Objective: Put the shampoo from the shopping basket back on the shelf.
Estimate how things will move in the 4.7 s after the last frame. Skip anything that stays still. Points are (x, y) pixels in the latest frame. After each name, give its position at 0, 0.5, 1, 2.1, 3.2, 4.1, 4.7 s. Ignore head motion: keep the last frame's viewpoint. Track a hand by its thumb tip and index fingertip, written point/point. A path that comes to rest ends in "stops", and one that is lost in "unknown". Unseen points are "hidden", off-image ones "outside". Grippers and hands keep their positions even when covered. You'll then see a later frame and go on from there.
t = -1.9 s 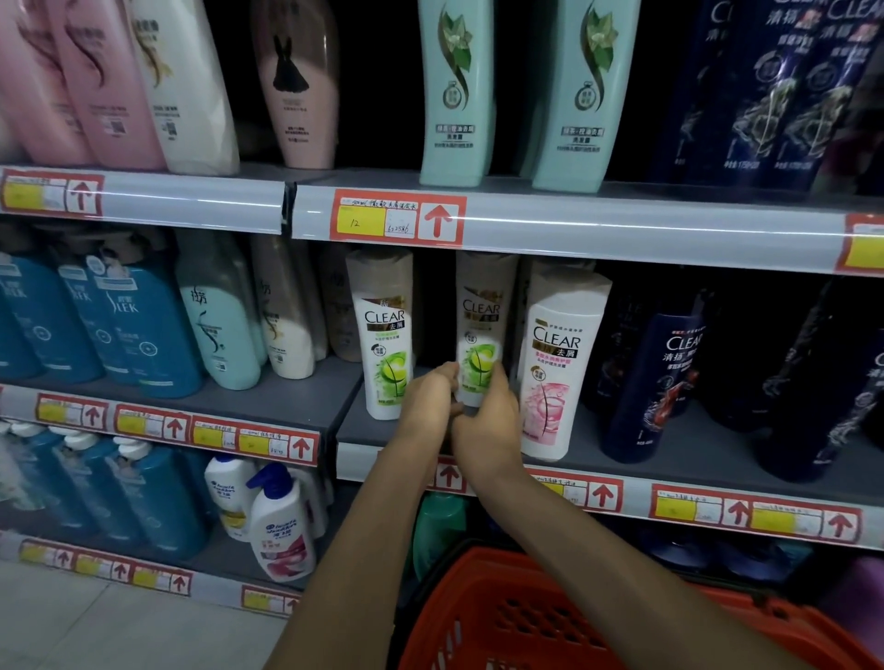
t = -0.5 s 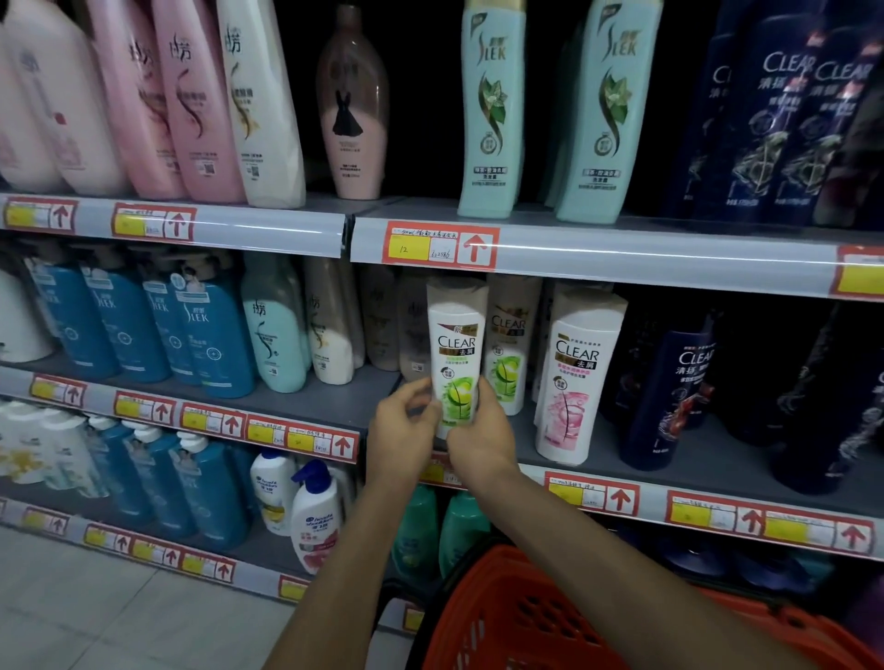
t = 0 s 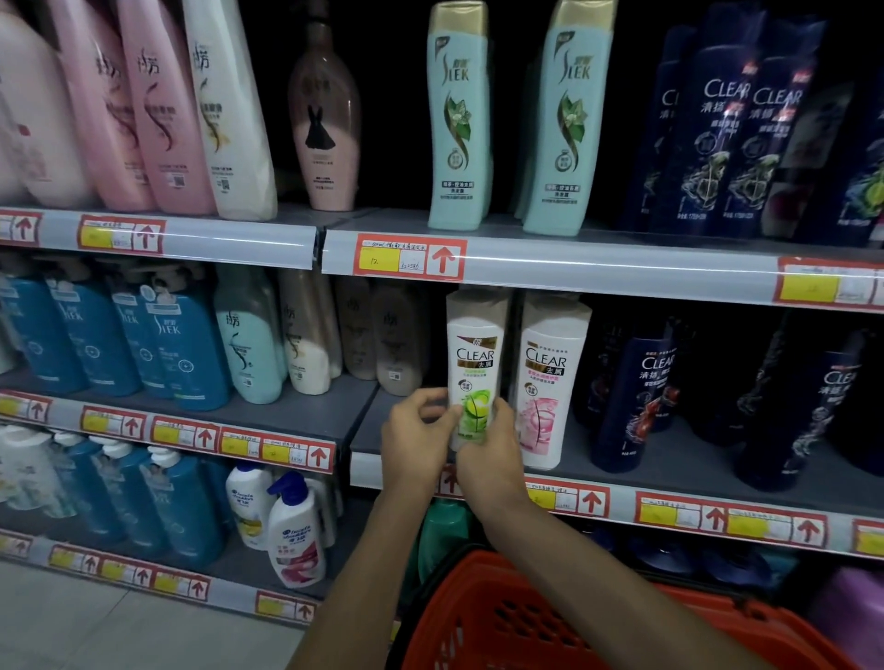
white CLEAR shampoo bottle with pink label: (547, 380) (547, 380) (547, 380) (547, 380) (493, 441) (481, 454) (385, 499)
white CLEAR shampoo bottle with pink label: hidden hidden hidden hidden (559, 365) (565, 380) (409, 368)
left hand: (462, 406)/(458, 393) (464, 402)/(459, 386) (479, 399)/(466, 384) (532, 439)/(501, 406) (554, 469)/(515, 447) (539, 506)/(490, 464) (448, 548)/(389, 505)
right hand: (455, 438)/(477, 397) (458, 425)/(475, 394) (459, 444)/(477, 390) (577, 487)/(574, 441) (597, 442)/(581, 402) (533, 429)/(567, 405) (385, 432)/(416, 394)

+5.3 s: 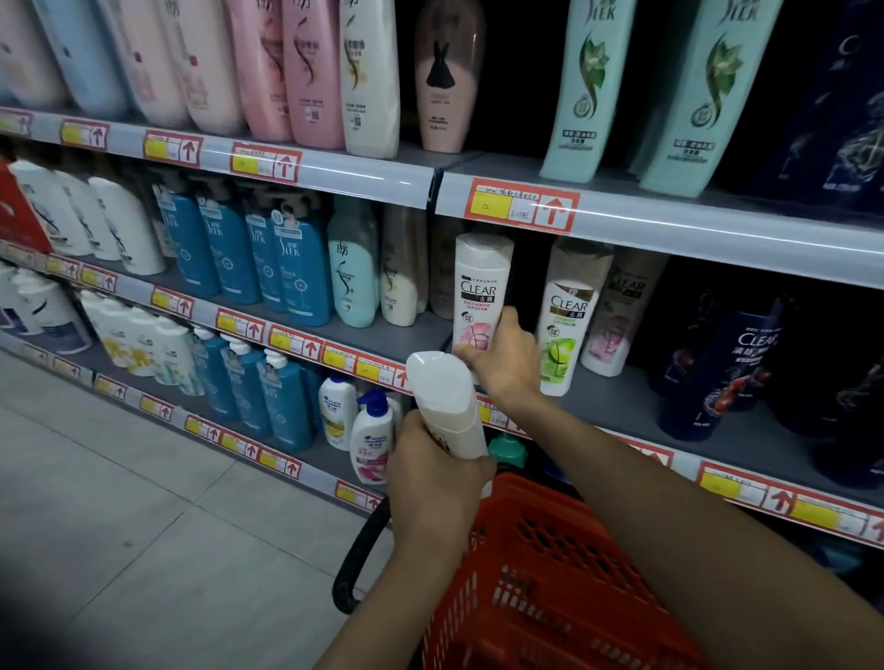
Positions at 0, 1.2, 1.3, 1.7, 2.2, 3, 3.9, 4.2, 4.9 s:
white CLEAR shampoo bottle with pink label: (449, 412) (527, 428) (530, 428) (533, 432) (502, 429) (412, 417) (518, 399) (527, 405) (558, 397)
white CLEAR shampoo bottle with pink label: (479, 297) (489, 303) (489, 303) (489, 303) (489, 303) (496, 327) (633, 321) stops
left hand: (495, 462)/(451, 422) (574, 487)/(537, 438) (576, 487)/(536, 438) (579, 492)/(540, 444) (548, 489)/(513, 441) (484, 468)/(428, 424) (572, 456)/(537, 412) (575, 460)/(542, 420) (600, 453)/(563, 415)
right hand: (457, 348)/(492, 328) (615, 389)/(617, 345) (619, 389)/(621, 344) (612, 388)/(622, 340) (584, 375)/(589, 353) (475, 369)/(503, 335) (611, 352)/(641, 352) (606, 347)/(636, 351) (625, 379)/(641, 348)

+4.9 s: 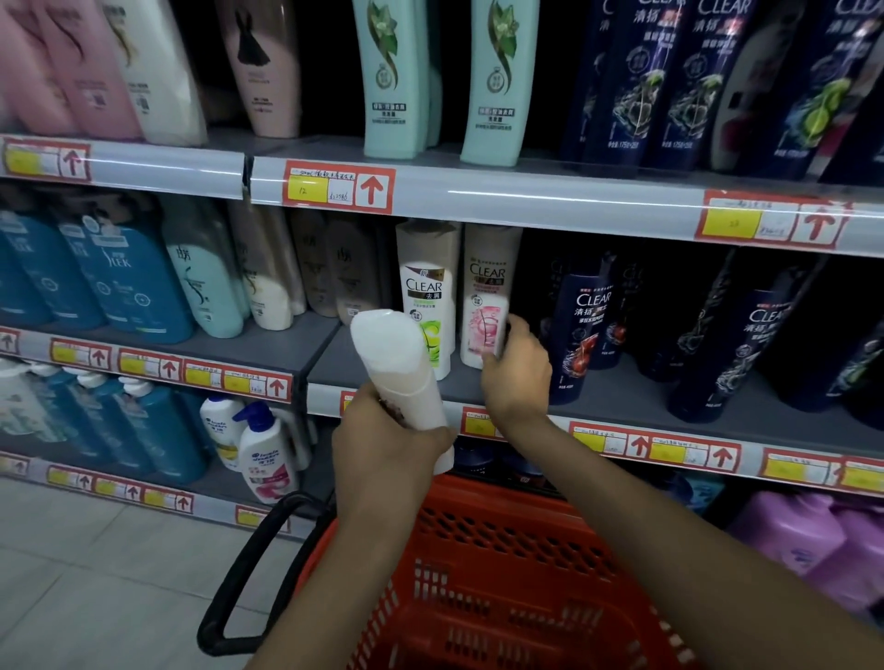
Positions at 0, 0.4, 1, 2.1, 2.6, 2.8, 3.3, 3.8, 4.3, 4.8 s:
white CLEAR shampoo bottle with pink label: (403, 383) (470, 315) (494, 302) (483, 302) (482, 307) (484, 307) (492, 293) stops
white CLEAR shampoo bottle with pink label: (488, 296) (511, 296) stops
navy CLEAR shampoo bottle with red graphic: (581, 326) (581, 326) (581, 326) (581, 326) (581, 326) (581, 326) (581, 326) (578, 317) (536, 351) (510, 376)
navy CLEAR shampoo bottle with red graphic: hidden hidden hidden hidden hidden hidden hidden hidden (599, 301) (571, 299)
left hand: (454, 432)/(414, 401) (516, 353)/(458, 344) (522, 329)/(486, 331) (472, 365)/(481, 354) (463, 378)/(458, 346) (475, 380)/(455, 346) (604, 405)/(540, 358) (617, 343)/(572, 332) (589, 378)/(567, 359) (576, 404)/(557, 379)
right hand: (494, 353)/(506, 320) (491, 411)/(486, 373) (500, 362)/(496, 346) (484, 353)/(498, 336) (479, 365)/(500, 336) (488, 372)/(506, 334) (600, 419)/(609, 365) (666, 415)/(654, 392) (629, 406)/(611, 366) (559, 350)/(571, 344)

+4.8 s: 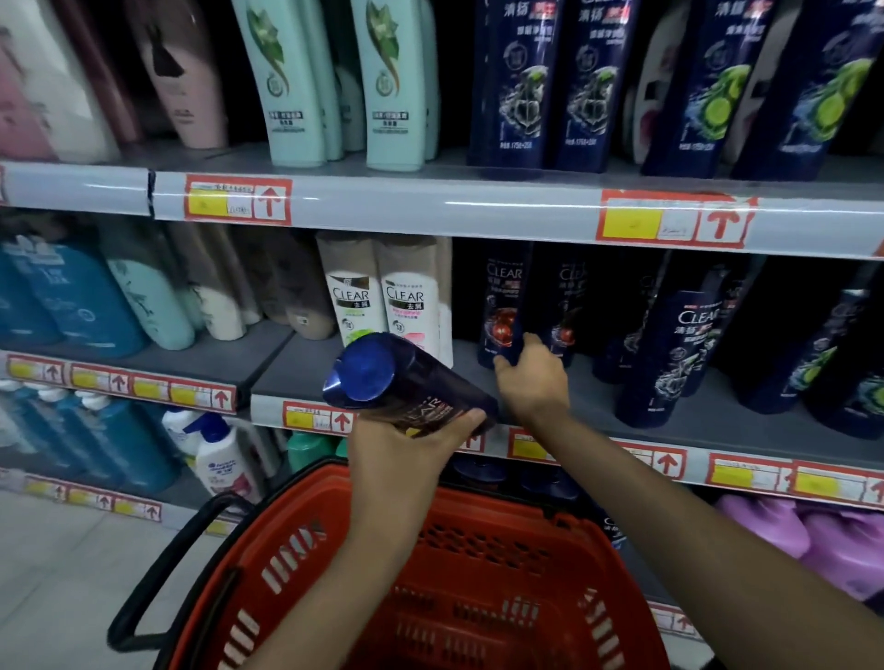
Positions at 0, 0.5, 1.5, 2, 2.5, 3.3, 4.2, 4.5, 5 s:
navy CLEAR shampoo bottle with red graphic: (412, 390) (393, 375) (407, 372) (418, 382) (420, 381) (440, 390) (523, 321) (503, 321) (502, 317)
left hand: (483, 417)/(461, 392) (466, 399)/(446, 376) (478, 400)/(458, 372) (487, 411)/(462, 387) (491, 403)/(461, 394) (504, 430)/(487, 398) (521, 359)/(507, 335) (489, 370)/(482, 337) (486, 388)/(500, 340)
right hand: (501, 355)/(516, 349) (499, 339)/(516, 349) (497, 378)/(517, 342) (557, 358)/(570, 356) (540, 350)/(568, 345) (555, 387)/(547, 351) (519, 376)/(528, 355) (501, 372)/(521, 348) (505, 361)/(515, 341)

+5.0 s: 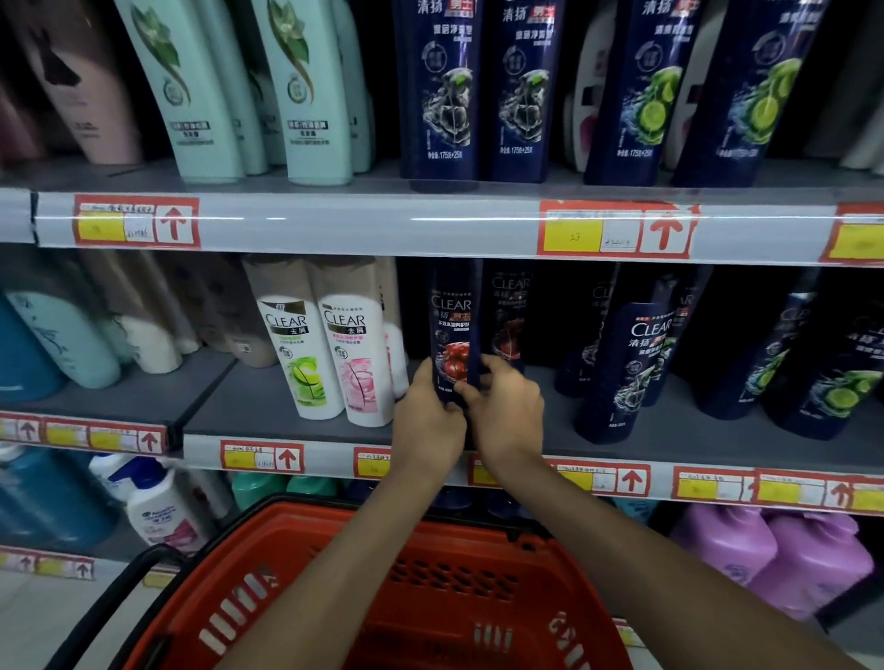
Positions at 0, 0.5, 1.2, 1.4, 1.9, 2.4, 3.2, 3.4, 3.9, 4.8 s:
navy CLEAR shampoo bottle with silver graphic: (630, 359) (630, 359) (630, 359) (630, 359) (626, 354) (554, 372) (546, 376) (548, 367) (544, 359) (551, 357)
navy CLEAR shampoo bottle with silver graphic: (674, 336) (674, 336) (674, 336) (674, 336) (674, 336) (674, 336) (662, 333) (663, 333) (673, 332) (643, 331)
left hand: (442, 412)/(456, 360) (455, 413)/(459, 354) (533, 466)/(492, 389) (614, 458)/(551, 373) (659, 373)/(626, 352) (596, 415)/(565, 365) (579, 416)/(551, 366) (581, 410)/(556, 367) (574, 401)/(546, 364) (582, 391)/(554, 357)
right hand: (462, 382)/(471, 359) (467, 384)/(478, 346) (539, 445)/(569, 367) (627, 447)/(645, 372) (678, 401)/(682, 360) (605, 384)/(619, 359) (580, 368)/(609, 364) (582, 369)/(609, 363) (634, 384)/(660, 374) (633, 375)/(661, 355)

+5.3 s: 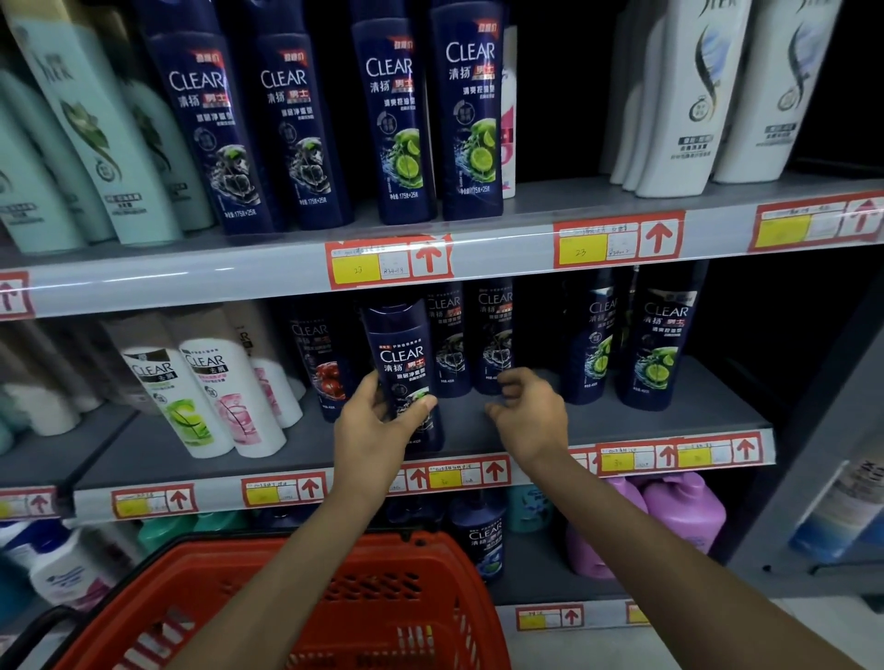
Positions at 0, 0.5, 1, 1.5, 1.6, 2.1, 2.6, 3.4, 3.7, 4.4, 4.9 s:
navy CLEAR shampoo bottle with silver graphic: (405, 370) (454, 357) (452, 354) (447, 347) stops
navy CLEAR shampoo bottle with lime graphic: (593, 337) (593, 337) (593, 337) (593, 337) (593, 337) (593, 337) (593, 337) (568, 354) (548, 360) (571, 347) (582, 331)
left hand: (431, 403)/(412, 375) (476, 400)/(456, 382) (463, 397)/(444, 389) (455, 386)/(433, 371) (454, 387)/(430, 369) (449, 399)/(428, 396) (560, 401)/(538, 385) (586, 378)/(560, 359) (568, 393)/(541, 359) (586, 375)/(562, 355) (588, 372)/(557, 354)
right hand: (491, 405)/(501, 378) (463, 425)/(482, 400) (463, 404)/(481, 388) (459, 397)/(478, 375) (459, 396)/(479, 376) (462, 405)/(481, 379) (577, 400)/(599, 375) (624, 398)/(628, 403) (605, 396)/(592, 362) (610, 411)/(597, 384) (601, 403)/(593, 371)

